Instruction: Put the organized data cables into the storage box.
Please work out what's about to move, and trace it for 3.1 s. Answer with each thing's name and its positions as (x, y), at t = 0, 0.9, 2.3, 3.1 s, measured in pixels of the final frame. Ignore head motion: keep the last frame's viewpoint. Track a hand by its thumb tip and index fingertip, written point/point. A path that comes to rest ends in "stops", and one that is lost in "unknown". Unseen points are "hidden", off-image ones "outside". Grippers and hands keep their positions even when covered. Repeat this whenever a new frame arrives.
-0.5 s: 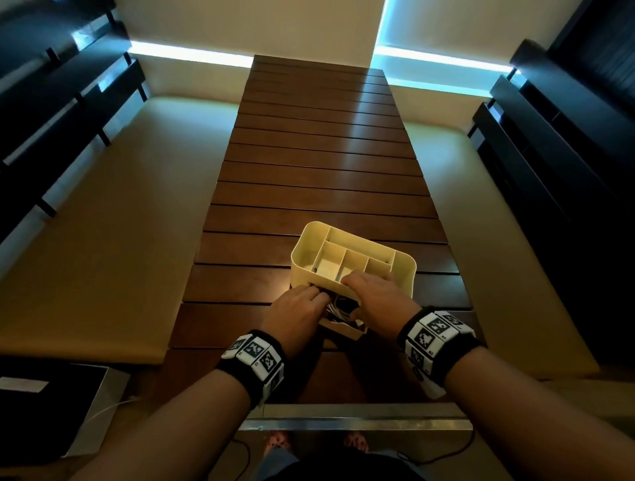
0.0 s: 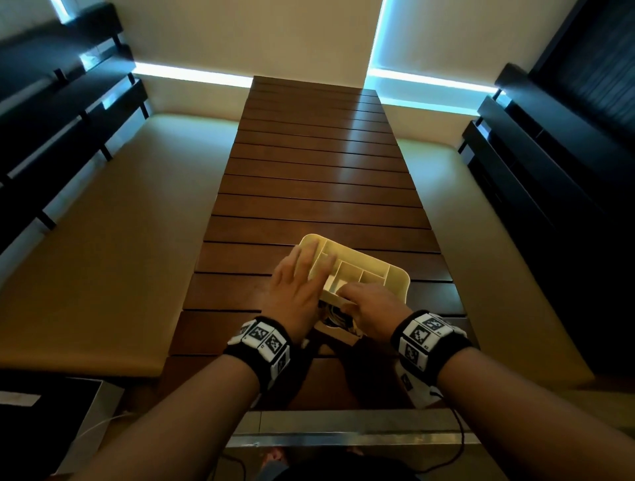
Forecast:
left hand: (329, 312)/(330, 255) (330, 319)/(346, 264) (327, 313)/(332, 270) (315, 314)/(323, 251)
right hand: (342, 305)/(336, 298) (347, 326)/(333, 287) (358, 316)/(379, 295) (347, 316)/(348, 276)

